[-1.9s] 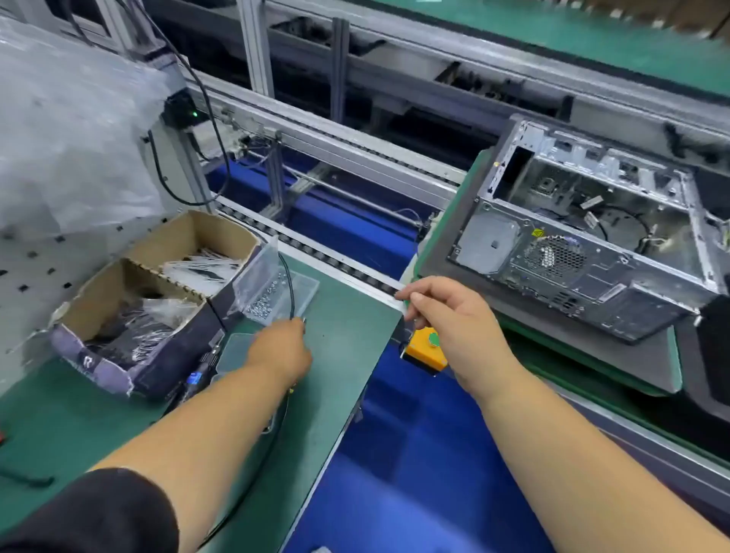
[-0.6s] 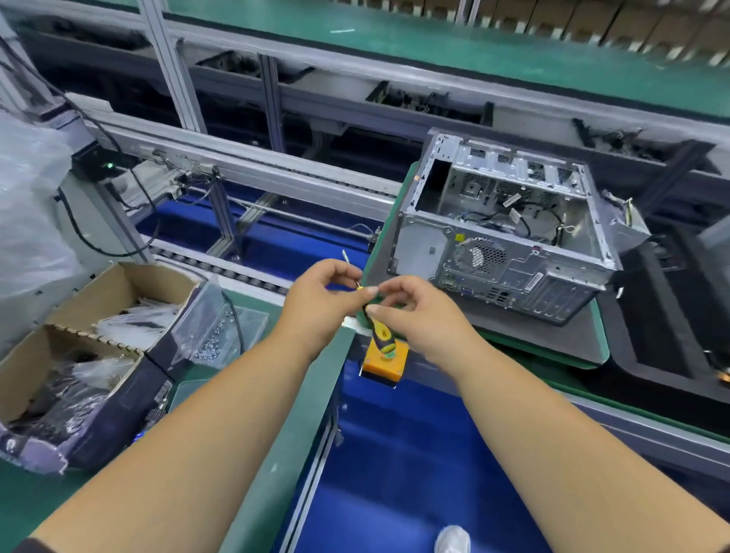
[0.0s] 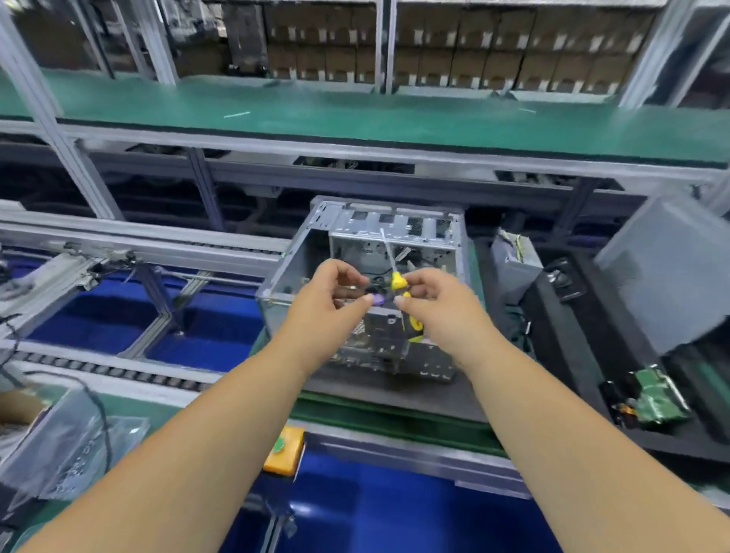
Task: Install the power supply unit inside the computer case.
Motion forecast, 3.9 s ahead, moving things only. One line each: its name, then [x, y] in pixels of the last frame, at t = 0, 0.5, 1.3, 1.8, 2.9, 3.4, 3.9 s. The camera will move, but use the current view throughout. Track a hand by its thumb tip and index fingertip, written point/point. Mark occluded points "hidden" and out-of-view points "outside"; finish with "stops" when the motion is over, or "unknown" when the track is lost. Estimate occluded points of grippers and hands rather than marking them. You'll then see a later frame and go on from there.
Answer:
yellow and black screwdriver: [400, 287] [511, 305] [501, 358] [489, 361] stops
left hand: [373, 296]/[361, 283] [428, 296]/[436, 284] [410, 282]/[419, 273] [432, 275]/[441, 268] [498, 246]/[503, 237] [502, 252]/[501, 237] [505, 250]/[497, 238]
right hand: [393, 296]/[397, 283] [510, 312]/[511, 308] [499, 360]/[504, 358] [512, 341]/[519, 336] [546, 260]/[553, 261] [519, 251]/[543, 248] [497, 253]/[530, 240]

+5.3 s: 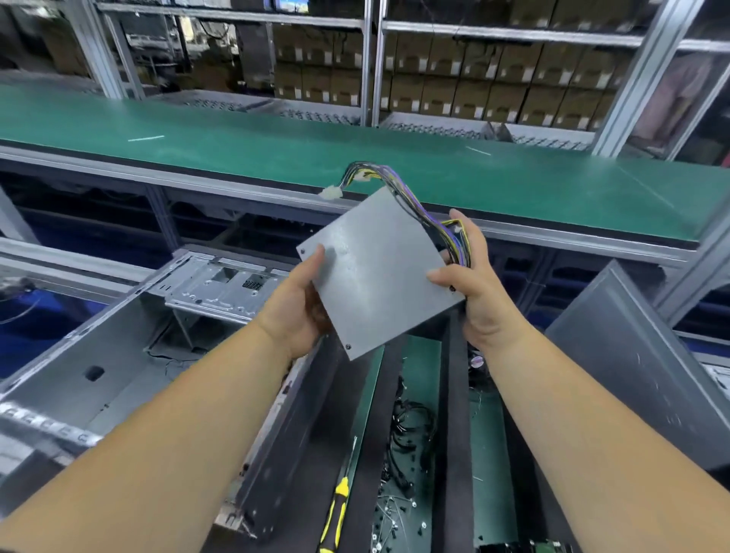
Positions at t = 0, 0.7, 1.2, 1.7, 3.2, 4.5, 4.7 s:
gray power supply unit: [379, 271] [171, 291] [97, 313] [113, 322] [112, 372] [110, 376] [107, 376]
left hand: [330, 251]/[353, 262] [115, 262]/[134, 243] [65, 316]/[60, 256] [82, 337]/[77, 270] outside/[21, 345] [65, 366]/[40, 350] [64, 358]/[42, 353]
right hand: [427, 280]/[442, 213] [209, 231]/[215, 232] [99, 310]/[146, 243] [113, 338]/[118, 263] [159, 356]/[88, 327] [128, 374]/[100, 350] [122, 374]/[97, 349]

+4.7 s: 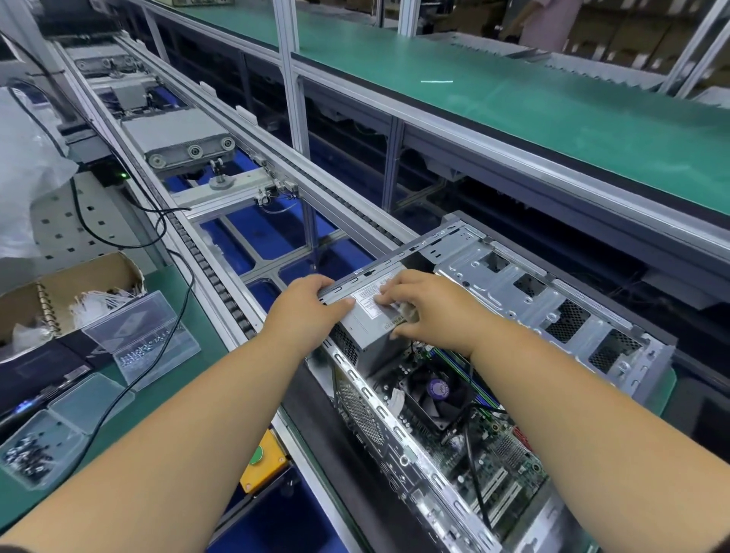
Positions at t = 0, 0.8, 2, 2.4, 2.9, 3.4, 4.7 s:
gray power supply unit: [370, 322] [378, 317] [394, 314] [392, 311] [380, 324] [382, 324] [372, 322]
left hand: [354, 295]/[335, 280] [362, 286]/[334, 293] [363, 303]/[378, 290] [321, 362]/[367, 292] [317, 364]/[367, 303] [328, 368]/[376, 300] [330, 373]/[360, 305]
right hand: [391, 333]/[377, 298] [381, 321]/[387, 282] [408, 275]/[406, 290] [408, 269]/[419, 296] [399, 280]/[396, 304] [401, 281]/[403, 316] [415, 264]/[415, 292]

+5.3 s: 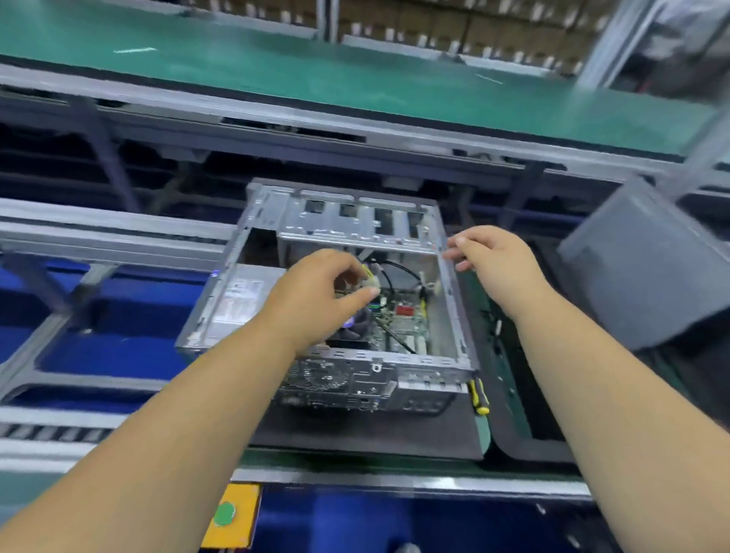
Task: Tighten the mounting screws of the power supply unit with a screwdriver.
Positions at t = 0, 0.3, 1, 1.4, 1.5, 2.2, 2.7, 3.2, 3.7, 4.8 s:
yellow and black screwdriver: [476, 385] [476, 385] [505, 365] [557, 350] [558, 353] [547, 359] [566, 336] [674, 280] [702, 266] [434, 233]
small silver screw: hidden hidden hidden hidden hidden hidden hidden [564, 301] [574, 285] [353, 236]
left hand: [374, 289]/[365, 279] [430, 303]/[422, 300] [498, 328]/[503, 313] [549, 340]/[555, 329] [553, 339]/[559, 327] [535, 346]/[535, 340] [524, 336]/[529, 331] [537, 304]/[541, 306] [547, 288]/[554, 290] [342, 237]/[353, 239]
right hand: [461, 237]/[449, 243] [488, 307]/[486, 312] [490, 359]/[495, 358] [540, 348]/[552, 343] [545, 353]/[551, 346] [540, 362]/[535, 357] [549, 330]/[550, 327] [633, 267]/[637, 264] [653, 256]/[659, 251] [434, 229]/[433, 236]

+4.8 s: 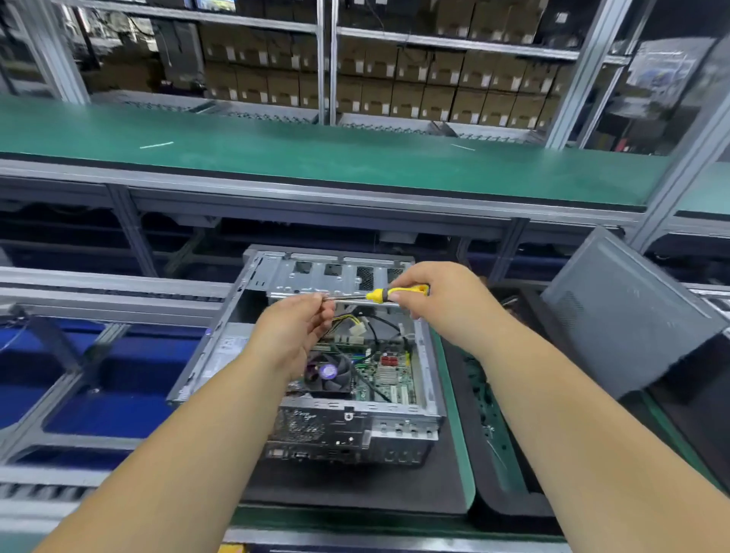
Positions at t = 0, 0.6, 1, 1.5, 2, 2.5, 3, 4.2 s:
yellow and black screwdriver: [380, 295] [357, 339] [364, 334] [416, 310] [438, 318] [421, 407] [380, 461] [356, 448]
open metal computer case: [319, 353] [319, 354] [329, 355] [357, 341] [371, 338] stops
small silver screw: [325, 298] [314, 309] [323, 305] [378, 289] [395, 288] [364, 368] [348, 402] [340, 397]
left hand: [319, 297]/[328, 299] [239, 339]/[218, 319] [257, 350]/[228, 310] [319, 349]/[270, 308] [331, 325]/[323, 301] [354, 359]/[361, 365] [342, 395]/[349, 402] [334, 389]/[337, 358]
right hand: [390, 289]/[390, 296] [372, 338]/[360, 345] [377, 336]/[368, 335] [427, 310]/[420, 311] [452, 320]/[443, 320] [439, 409]/[429, 414] [385, 469]/[382, 472] [365, 441]/[352, 465]

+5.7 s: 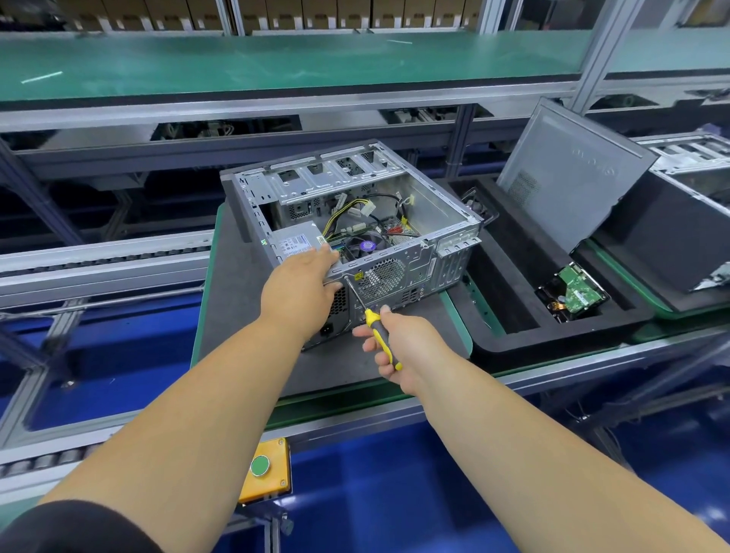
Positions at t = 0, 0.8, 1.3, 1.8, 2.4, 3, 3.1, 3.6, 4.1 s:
right hand: [381, 306]/[357, 336] [364, 316]/[370, 334] [365, 308]/[363, 331] [364, 307]/[363, 334] [361, 317]/[370, 331] [362, 319]/[370, 337] [371, 313]/[371, 337] [371, 311]/[373, 334] [368, 313]/[376, 333]

